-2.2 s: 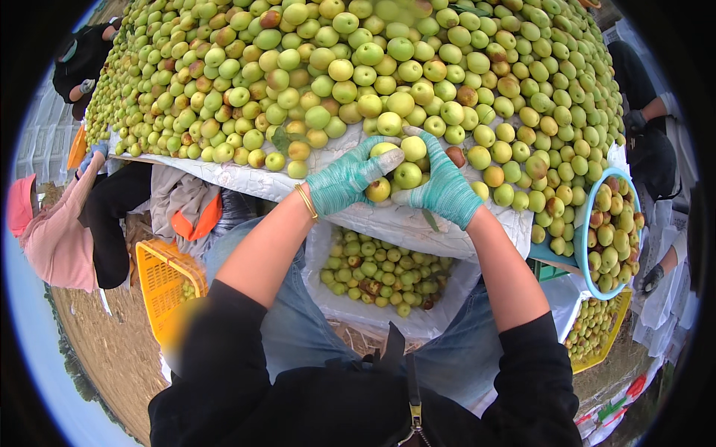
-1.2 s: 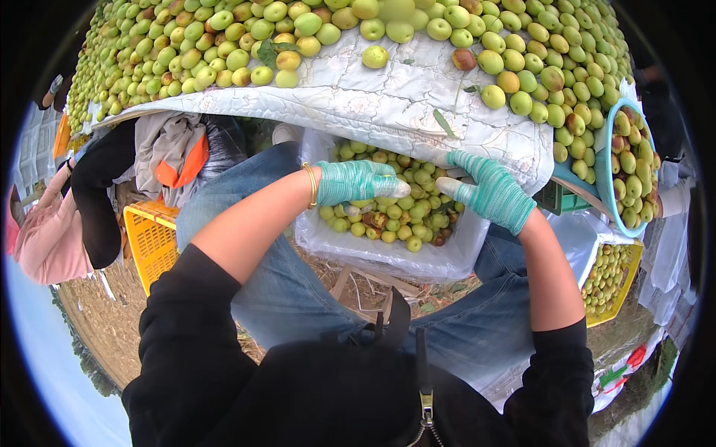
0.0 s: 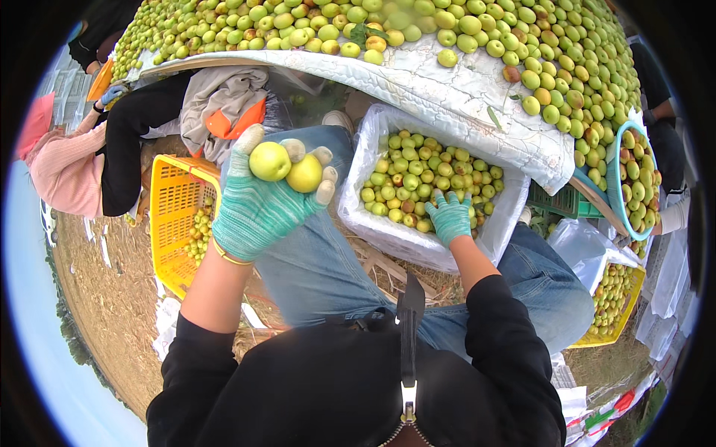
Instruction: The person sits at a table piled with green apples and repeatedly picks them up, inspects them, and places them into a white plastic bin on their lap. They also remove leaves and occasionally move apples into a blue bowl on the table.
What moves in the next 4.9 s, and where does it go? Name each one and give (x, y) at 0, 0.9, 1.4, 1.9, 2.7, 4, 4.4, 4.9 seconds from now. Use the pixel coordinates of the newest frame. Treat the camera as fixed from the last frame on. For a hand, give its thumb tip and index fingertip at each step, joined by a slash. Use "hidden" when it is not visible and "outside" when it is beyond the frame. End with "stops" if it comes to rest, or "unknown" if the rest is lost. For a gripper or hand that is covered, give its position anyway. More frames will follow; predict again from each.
yellow apple: hidden (499, 176) (643, 210) hidden hidden hidden hidden hidden
reddish apple: (511, 74) (511, 74) (511, 74) (511, 74) (511, 74) (545, 88) (562, 118) (541, 139)
handful of green apples: hidden hidden hidden hidden hidden (483, 89) (498, 105) (487, 86)
left hand: (252, 130)/(286, 160) (443, 38)/(438, 10) (478, 47)/(471, 18) (474, 48)/(476, 24) (457, 82)/(481, 99) (469, 84)/(484, 73) (491, 113)/(498, 90) (500, 99)/(491, 83)
right hand: (436, 216)/(429, 204) (486, 176)/(505, 157) (638, 216)/(650, 214) (556, 137)/(558, 119) (481, 149)/(494, 124) (555, 73)/(525, 78) (569, 96)/(550, 108) (518, 127)/(525, 117)

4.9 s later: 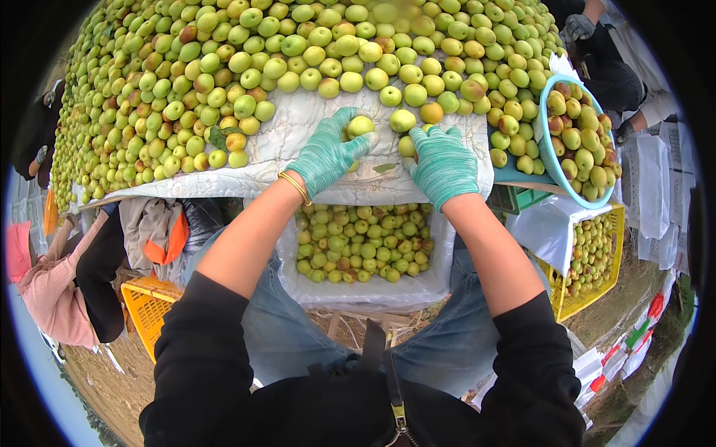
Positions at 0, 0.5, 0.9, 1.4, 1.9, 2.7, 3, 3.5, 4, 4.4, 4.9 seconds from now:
reddish apple: (435, 172) (414, 211) (355, 228) hidden hidden hidden hidden hidden hidden hidden hidden
handful of green apples: (360, 130) (338, 200) hidden hidden hidden hidden hidden hidden hidden hidden hidden
handful of green apples: hidden hidden hidden (356, 95) (360, 180) hidden hidden hidden hidden hidden hidden
handful of green apples: hidden hidden hidden hidden hidden (416, 143) (418, 141) (414, 216) hidden hidden hidden
left hand: (376, 142)/(367, 120) (344, 205)/(355, 178) (332, 138)/(331, 120) (350, 116)/(353, 83) (355, 198)/(360, 157) (318, 104)/(318, 90) (390, 151)/(407, 136) (392, 206)/(390, 190) (404, 70)/(400, 47) (360, 36)/(356, 8) (352, 107)/(362, 78)
right hand: (414, 156)/(419, 140) (389, 192)/(372, 188) (381, 157)/(384, 151) (365, 117)/(365, 87) (376, 208)/(374, 161) (437, 142)/(432, 144) (427, 146)/(419, 120) (413, 231)/(412, 198) (631, 262)/(622, 248) (500, 154)/(498, 126) (419, 82)/(419, 68)

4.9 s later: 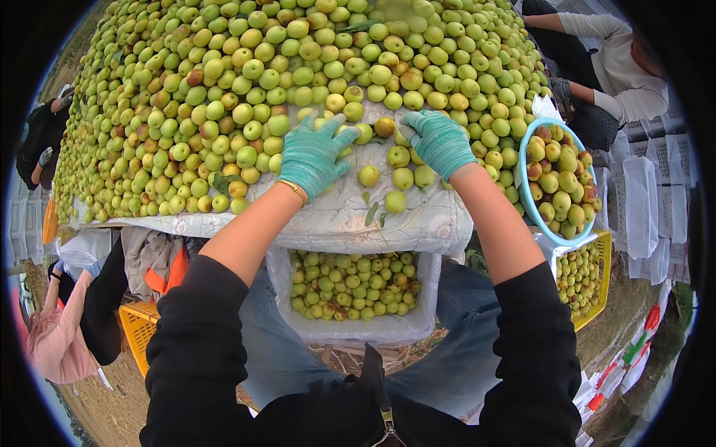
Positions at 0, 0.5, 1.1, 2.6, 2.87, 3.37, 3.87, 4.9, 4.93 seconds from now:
handful of green apples: hidden hidden hidden (333, 207) (346, 247) hidden hidden hidden hidden
green apple: hidden hidden (376, 210) (376, 210) (376, 210) (391, 206) (415, 205) (380, 279) (372, 280)
left hand: (345, 160)/(354, 132) (336, 123)/(325, 102) (339, 245)/(361, 221) (346, 226)/(351, 196) (341, 221)/(369, 226) (360, 219)/(368, 202) (267, 311)/(265, 308) (335, 289)/(348, 279) (333, 292)/(345, 280)
right hand: (407, 136)/(407, 121) (379, 177)/(375, 167) (358, 270)/(360, 206) (373, 246)/(380, 217) (364, 261)/(364, 218) (399, 210)/(405, 174) (409, 214)/(419, 193) (375, 282)/(384, 266) (369, 283)/(376, 265)

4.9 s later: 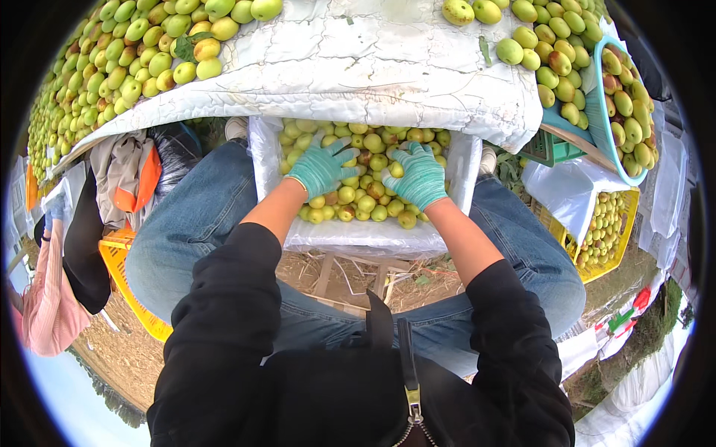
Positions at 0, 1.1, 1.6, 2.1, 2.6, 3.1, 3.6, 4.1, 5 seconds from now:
strip of white sachets: hidden hidden (551, 59) (558, 52) (576, 64) (555, 69) (558, 78) stops
white sachet: hidden hidden hidden hidden hidden hidden (457, 171) (406, 168) hidden
left hand: (339, 187)/(354, 172) (574, 95)/(564, 72) (559, 69)/(540, 54) (573, 63)/(549, 51) (587, 47)/(568, 52) (595, 55)/(559, 61) (338, 169)/(323, 160) (326, 177)/(323, 171) (321, 176)/(333, 155)
right hand: (386, 176)/(395, 155) (450, 163)/(456, 143) (483, 158)/(493, 164) (574, 76)/(570, 76) (594, 88)/(578, 94) (585, 83)/(565, 83) (468, 165)/(464, 161) (410, 185)/(408, 175) (421, 184)/(419, 172)

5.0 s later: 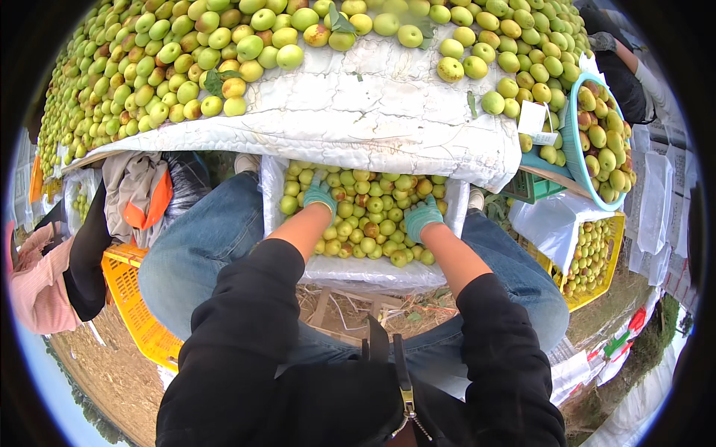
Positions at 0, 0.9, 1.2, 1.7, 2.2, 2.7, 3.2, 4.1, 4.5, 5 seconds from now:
pair of yellow-green apples: hidden hidden hidden hidden hidden hidden hidden hidden (383, 125) (343, 149)
left hand: (322, 215)/(333, 196) (350, 7)/outside (393, 17)/outside (416, 13)/outside (499, 43)/(509, 23) (588, 31)/(589, 47) unknown
right hand: (414, 225)/(412, 214) (430, 171)/(432, 148) (430, 166)/(434, 149) (428, 174)/(431, 152) (424, 178)/(426, 158) (442, 166)/(439, 160) (426, 167)/(417, 148) (502, 138)/(502, 138) (435, 137)/(438, 109) (421, 150)/(429, 146)

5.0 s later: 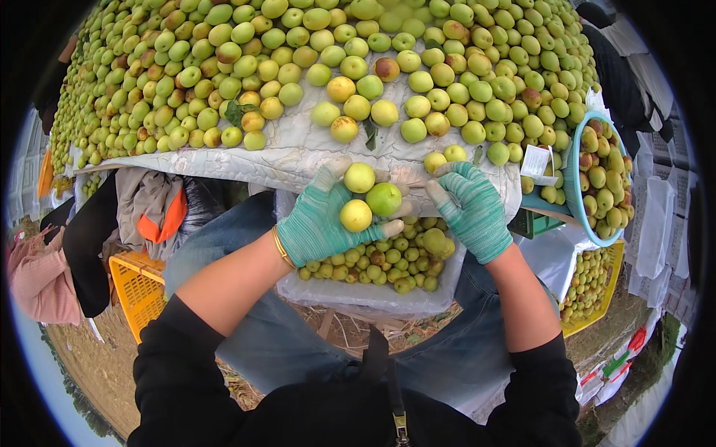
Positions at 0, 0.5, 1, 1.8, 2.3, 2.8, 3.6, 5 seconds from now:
pair of yellow-green apples: (358, 197) (367, 205) (373, 230) hidden hidden hidden hidden hidden
bright green apple: (384, 199) (396, 214) (428, 223) hidden hidden hidden hidden hidden
three yellow-green apples: hidden hidden hidden (337, 121) (346, 158) (350, 162) hidden hidden
yellow-green apple: hidden hidden hidden hidden hidden (442, 150) (454, 179) hidden
left hand: (342, 156)/(389, 177) (355, 171)/(394, 178) (369, 188)/(372, 167) (349, 149)/(344, 108) (356, 121)/(369, 149) (331, 122)/(380, 135) (379, 92)/(379, 68) (474, 107)/(480, 79)
right hand: (429, 195)/(436, 190) (422, 183)/(417, 174) (434, 242)/(412, 222) (629, 340)/(628, 340) (449, 157)/(449, 132) (420, 170)/(427, 141) (466, 175)/(440, 153) (562, 197)/(566, 191)

